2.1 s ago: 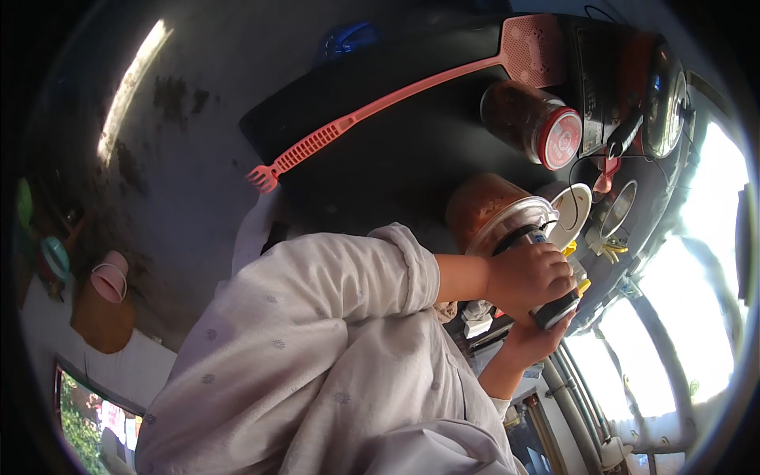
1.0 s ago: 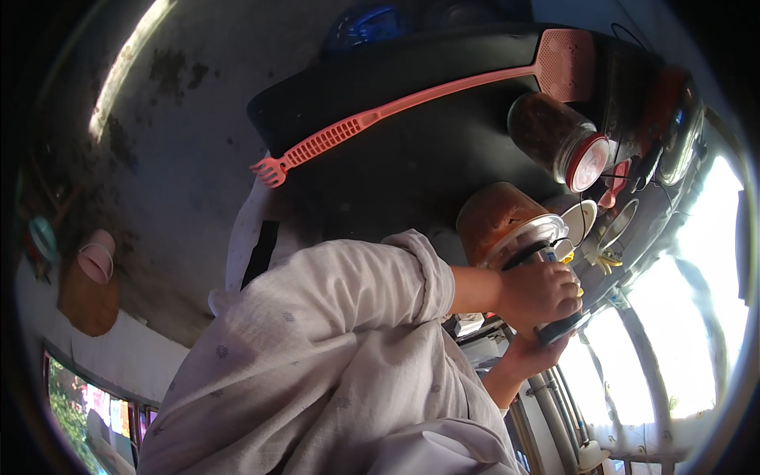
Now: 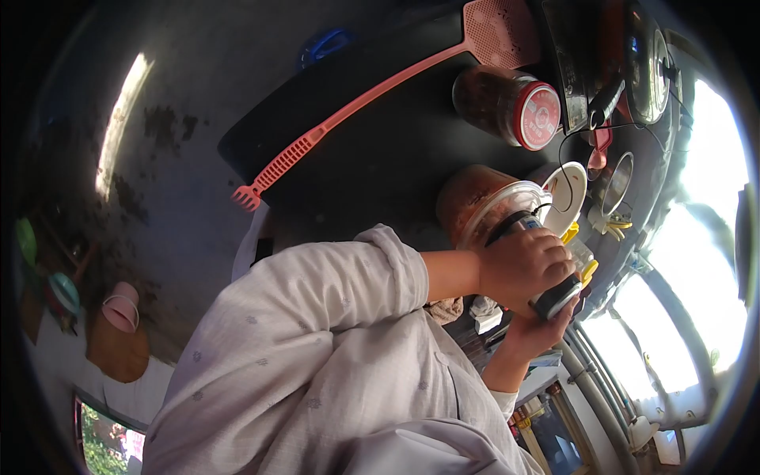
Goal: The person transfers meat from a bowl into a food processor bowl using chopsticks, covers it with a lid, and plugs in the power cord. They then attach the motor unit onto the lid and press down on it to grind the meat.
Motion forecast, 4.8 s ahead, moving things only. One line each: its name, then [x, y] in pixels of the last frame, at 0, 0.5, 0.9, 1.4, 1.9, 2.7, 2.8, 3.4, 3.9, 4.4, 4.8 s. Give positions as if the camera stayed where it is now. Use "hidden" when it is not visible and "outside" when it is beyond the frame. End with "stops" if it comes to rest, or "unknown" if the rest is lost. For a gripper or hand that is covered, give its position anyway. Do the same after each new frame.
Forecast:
black food processor motor unit: [534, 265] [534, 265] [533, 265] [534, 265] [534, 266] [535, 265] [535, 265] [536, 266] [543, 271] stops

